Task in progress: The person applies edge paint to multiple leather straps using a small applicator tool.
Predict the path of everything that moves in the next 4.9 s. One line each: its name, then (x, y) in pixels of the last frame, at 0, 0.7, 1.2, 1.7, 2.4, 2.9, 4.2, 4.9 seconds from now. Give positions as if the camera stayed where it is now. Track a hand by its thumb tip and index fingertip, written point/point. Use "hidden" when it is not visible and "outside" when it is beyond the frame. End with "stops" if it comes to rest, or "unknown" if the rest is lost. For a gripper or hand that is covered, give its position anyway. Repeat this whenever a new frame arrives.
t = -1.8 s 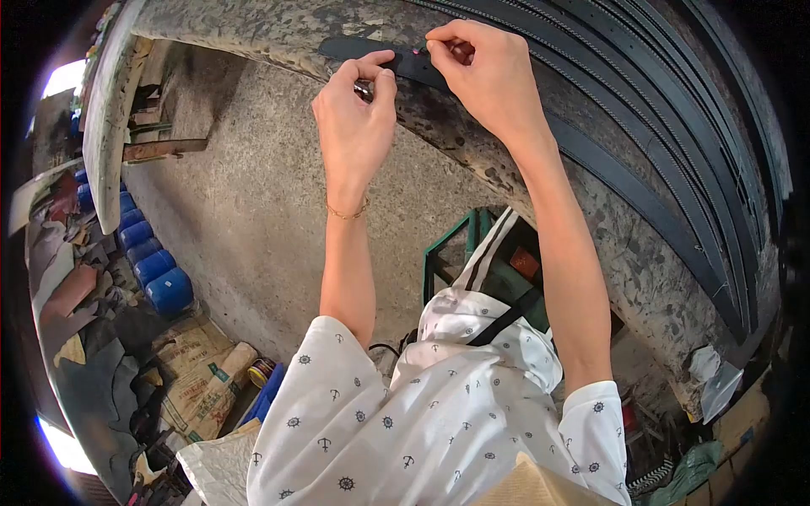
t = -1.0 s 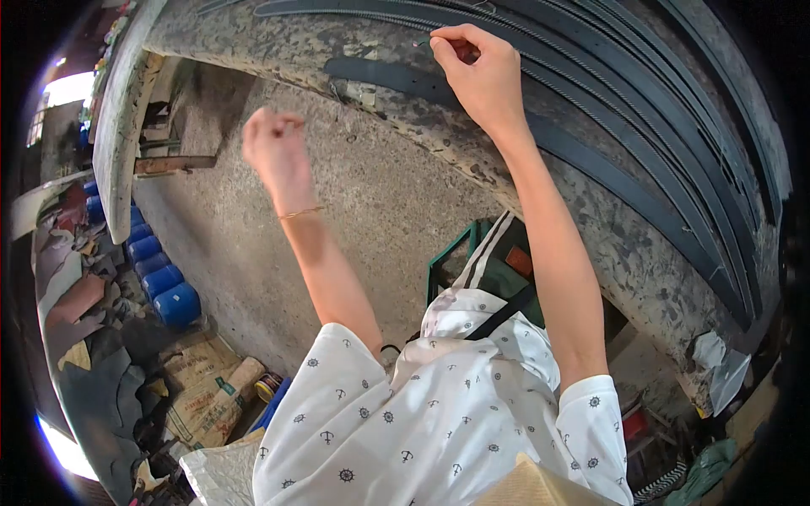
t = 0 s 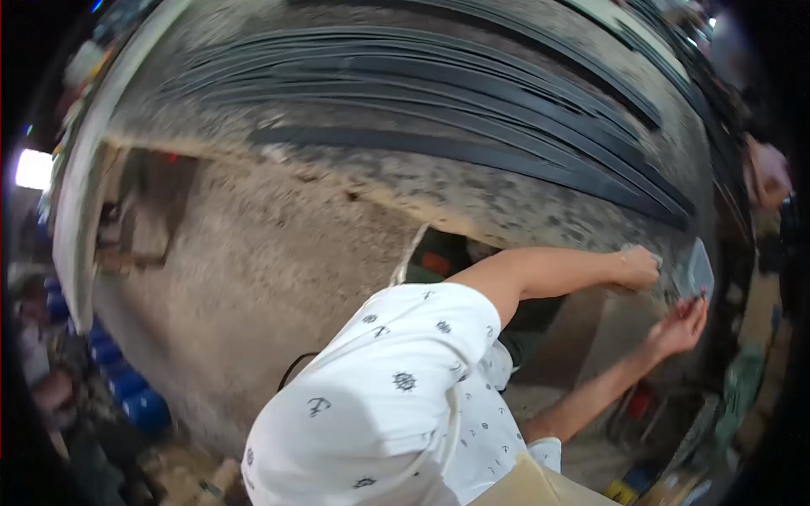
dark leather belt strap: (475, 153) (475, 153) (511, 162) (520, 189) (518, 197) (522, 199) (511, 189) (516, 189)
small stick tool with glowing tip: (700, 297) (612, 158) (605, 154) (617, 161) (566, 176) (554, 184) (653, 203) (651, 201)
grey cloth rag: (640, 262) (240, 118) (352, 113) (352, 113) (352, 113) (352, 113) (597, 193) (445, 102)
left hand: (640, 282)/(638, 278) (244, 142)/(238, 139) (522, 176)/(519, 145) (546, 196)/(547, 169) (543, 203)/(552, 196) (538, 208)/(549, 202) (567, 210)/(581, 187) (517, 176)/(519, 169)
right hand: (701, 301)/(703, 293) (619, 159)/(614, 151) (612, 155)/(605, 148) (625, 164)/(618, 155) (573, 176)/(570, 168) (561, 187)/(561, 181) (655, 207)/(653, 201) (655, 207)/(651, 201)

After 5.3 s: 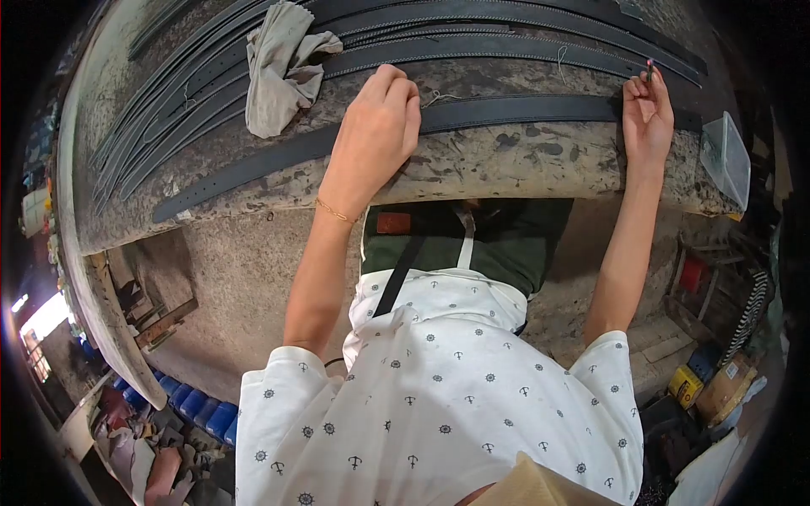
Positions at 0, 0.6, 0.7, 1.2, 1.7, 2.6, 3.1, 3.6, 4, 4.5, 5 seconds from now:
dark leather belt strap: (433, 118) (433, 117) (433, 116) (435, 116) (436, 118) (444, 115) (439, 115) (437, 115) (438, 103) (456, 117) (473, 114)
small stick tool with glowing tip: (649, 70) (643, 66) (642, 65) (639, 64) (639, 64) (638, 64) (638, 63) (637, 62) (638, 60) (524, 61) (516, 64)
left hand: (420, 100)/(415, 91) (422, 109)/(418, 102) (419, 111)/(413, 102) (421, 110)/(421, 97) (417, 112)/(415, 100) (423, 110)/(416, 105) (426, 110)/(425, 102) (424, 115)/(421, 103) (420, 126)/(422, 111) (450, 140)/(457, 127) (468, 136)/(470, 123)
right hand: (658, 79)/(650, 69) (652, 75)/(644, 62) (651, 73)/(643, 62) (651, 73)/(643, 59) (650, 73)/(642, 59) (649, 73)/(641, 59) (648, 72)/(641, 58) (648, 71)/(642, 58) (651, 66)/(645, 49) (538, 65)/(534, 55) (532, 69)/(524, 59)

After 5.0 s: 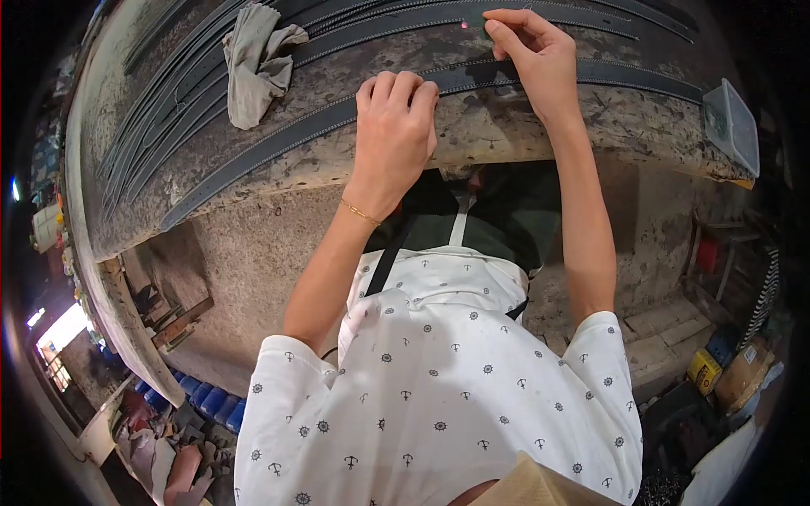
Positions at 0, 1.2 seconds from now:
dark leather belt strap: (440, 82) (423, 87)
small stick tool with glowing tip: (475, 25) (454, 87)
right hand: (491, 27)/(483, 19) (468, 86)/(466, 77)

